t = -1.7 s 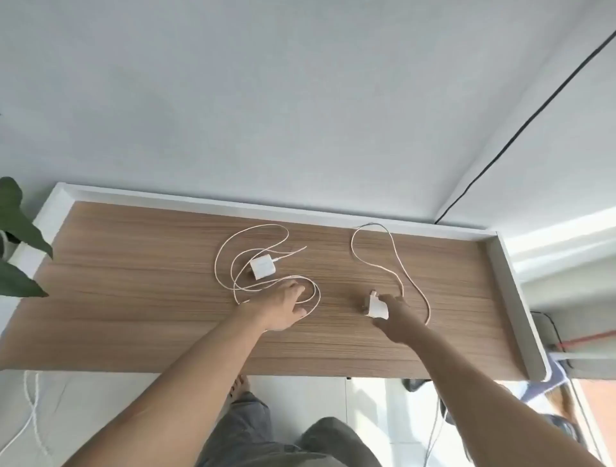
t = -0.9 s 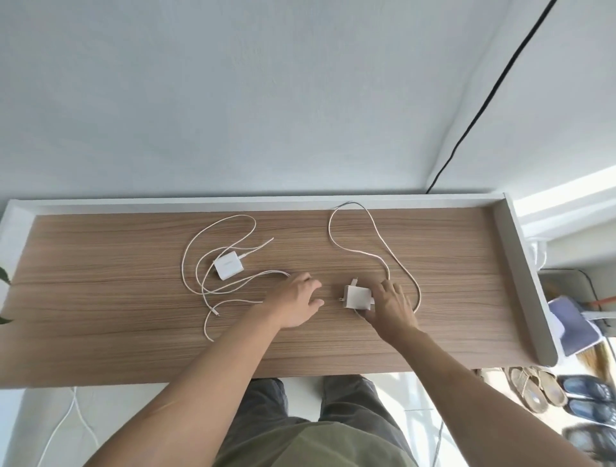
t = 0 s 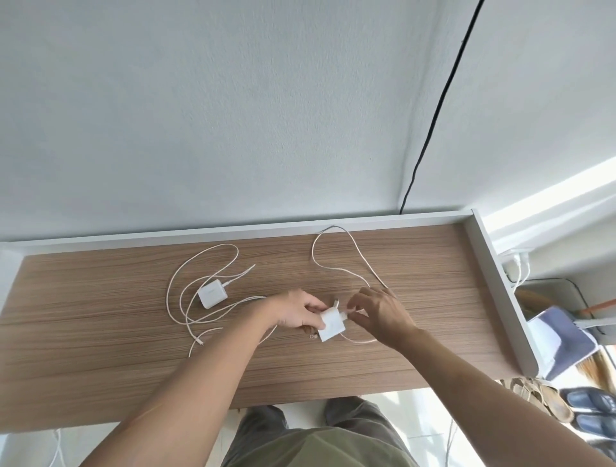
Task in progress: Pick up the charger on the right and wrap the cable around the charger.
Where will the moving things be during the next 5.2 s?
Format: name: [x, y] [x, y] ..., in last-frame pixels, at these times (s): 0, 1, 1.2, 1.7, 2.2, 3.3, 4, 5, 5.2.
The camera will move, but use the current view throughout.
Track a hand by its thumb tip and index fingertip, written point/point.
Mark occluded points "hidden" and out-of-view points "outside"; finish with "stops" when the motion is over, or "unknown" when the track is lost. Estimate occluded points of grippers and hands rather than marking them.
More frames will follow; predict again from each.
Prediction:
white charger with cable: [331, 324] [281, 220] [256, 213] [252, 214] [284, 256] [264, 204] [274, 199] [288, 176] [289, 177]
left hand: [322, 327]/[331, 314] [272, 242]/[279, 230] [252, 225]/[253, 212] [252, 227]/[242, 201] [276, 269]/[283, 245] [271, 224]/[255, 202] [277, 219]/[255, 198] [265, 195]/[248, 158] [264, 196]/[249, 141]
right hand: [350, 316]/[351, 309] [325, 249]/[322, 264] [317, 250]/[315, 266] [281, 270]/[308, 278] [290, 201]/[297, 198] [294, 210]/[297, 222] [294, 198]/[292, 199] [285, 235]/[280, 263] [280, 220]/[288, 244]

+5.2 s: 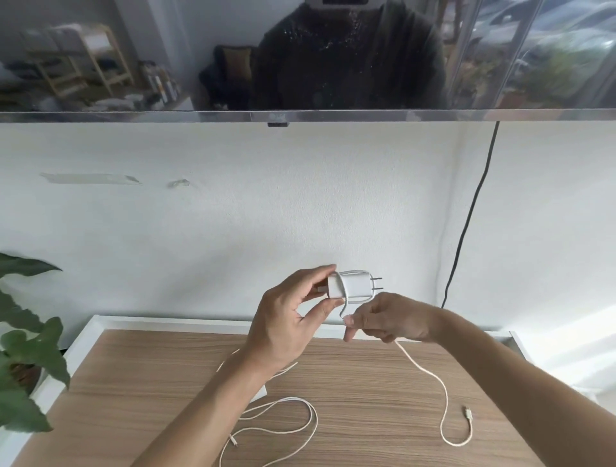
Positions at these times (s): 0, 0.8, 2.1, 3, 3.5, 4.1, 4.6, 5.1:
white charger with cable: [350, 287] [349, 317] [339, 295] [324, 377] [346, 404] [325, 382] [347, 391] [354, 406]
left hand: [336, 299]/[330, 262] [333, 326]/[335, 302] [322, 305]/[326, 284] [313, 389]/[315, 369] [329, 409]/[337, 383] [319, 392]/[315, 370] [333, 399]/[336, 374] [340, 412]/[347, 386]
right hand: [341, 318]/[344, 339] [353, 270]/[364, 279] [343, 265]/[364, 269] [338, 402]/[331, 420] [349, 384]/[356, 393] [340, 391]/[335, 412] [352, 408]/[357, 428] [352, 373]/[365, 370]

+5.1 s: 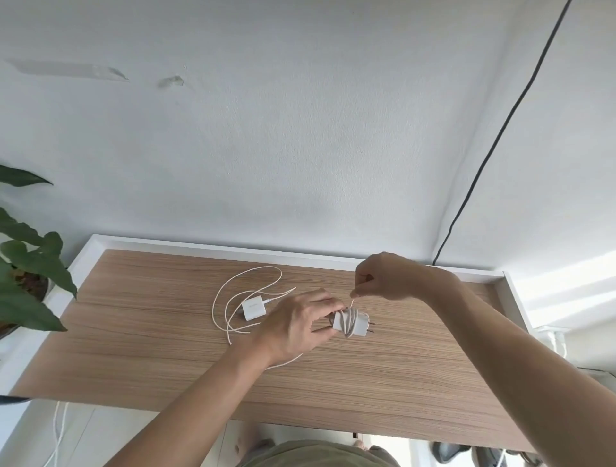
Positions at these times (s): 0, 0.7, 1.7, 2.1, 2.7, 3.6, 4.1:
white charger with cable: [351, 323] [357, 322] [344, 312] [339, 296] [336, 287] [344, 280] [348, 280]
left hand: [338, 326]/[346, 305] [341, 329]/[350, 303] [337, 319]/[336, 299] [333, 311]/[330, 285] [334, 297]/[335, 271] [342, 290]/[338, 268] [346, 292]/[341, 268]
right hand: [351, 295]/[364, 293] [356, 302]/[365, 307] [360, 298]/[359, 304] [359, 297]/[355, 298] [362, 294]/[353, 287] [366, 282]/[366, 277] [368, 283]/[369, 281]

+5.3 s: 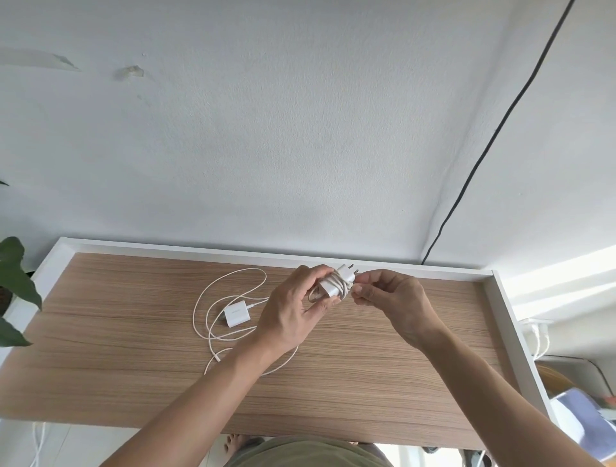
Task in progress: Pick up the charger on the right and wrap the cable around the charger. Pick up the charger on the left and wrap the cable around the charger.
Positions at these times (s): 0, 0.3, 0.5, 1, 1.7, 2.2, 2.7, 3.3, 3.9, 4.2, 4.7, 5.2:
white charger with cable: [336, 282] [336, 283] [337, 288] [338, 284] [338, 290] [341, 285] [339, 296] [337, 321] [331, 339] [327, 355] [326, 362] [328, 362]
left hand: [331, 298]/[330, 270] [331, 298]/[329, 270] [332, 303]/[332, 274] [335, 299]/[331, 270] [333, 306]/[330, 278] [341, 304]/[334, 275] [334, 305]/[330, 278] [329, 318]/[334, 304] [323, 333]/[321, 329] [315, 353]/[314, 341] [313, 364]/[312, 347] [294, 354]/[294, 345]
right hand: [357, 289]/[355, 284] [354, 292]/[353, 286] [355, 297]/[354, 288] [358, 290]/[354, 284] [352, 303]/[355, 294] [359, 295]/[360, 287] [359, 308]/[363, 289] [352, 325]/[344, 301] [339, 359]/[337, 323] [335, 371]/[333, 340] [333, 375]/[332, 349] [347, 381]/[339, 348]

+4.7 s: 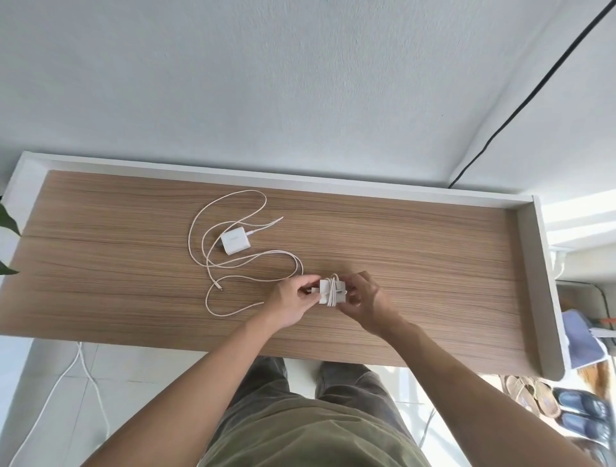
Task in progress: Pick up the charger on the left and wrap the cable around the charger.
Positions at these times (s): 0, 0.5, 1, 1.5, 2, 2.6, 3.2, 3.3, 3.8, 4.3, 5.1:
white charger with cable: [235, 241] [235, 241] [235, 241] [236, 240] [240, 234] [227, 216] [237, 194] [226, 179] [167, 143] [162, 178] [128, 197]
left hand: [318, 295]/[318, 276] [298, 284]/[298, 275] [226, 246]/[223, 246] [241, 253]/[235, 224] [243, 238]/[243, 226] [235, 201]/[231, 228] [221, 203]/[240, 193] [209, 195]/[226, 181] [160, 153]/[168, 147] [178, 183]/[178, 176] [83, 194]/[127, 183]
right hand: [339, 305]/[339, 279] [353, 310]/[346, 278] [331, 262]/[329, 262] [291, 251]/[289, 252] [290, 228]/[295, 219] [273, 201]/[276, 203] [263, 150]/[265, 177] [250, 167]/[251, 190] [209, 217]/[221, 239] [175, 191]/[203, 203] [178, 146]/[179, 159]

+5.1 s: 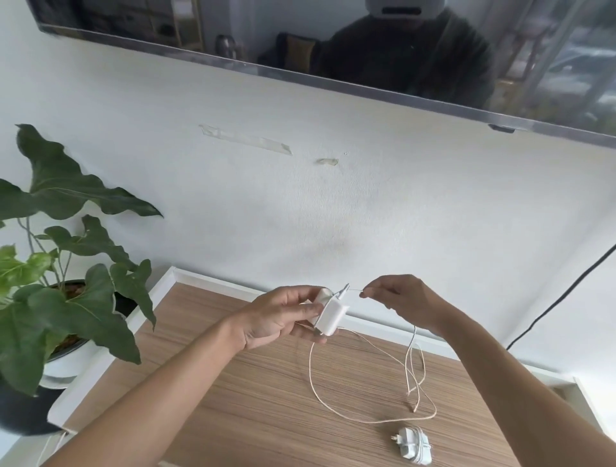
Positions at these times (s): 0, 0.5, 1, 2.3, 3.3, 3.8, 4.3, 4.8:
white charger with cable: [330, 316] [317, 285] [322, 279] [318, 275] [337, 303] [338, 282] [326, 266] [338, 284]
left hand: [323, 309]/[335, 307] [312, 288]/[321, 277] [316, 282]/[322, 273] [306, 274]/[316, 277] [331, 305]/[328, 294] [326, 290]/[334, 270] [320, 270]/[322, 256] [338, 290]/[331, 281]
right hand: [366, 291]/[364, 298] [339, 319]/[340, 331] [343, 319]/[364, 335] [346, 338]/[359, 358] [348, 283]/[350, 288] [352, 274]/[351, 286] [337, 308]/[335, 326] [357, 274]/[359, 287]

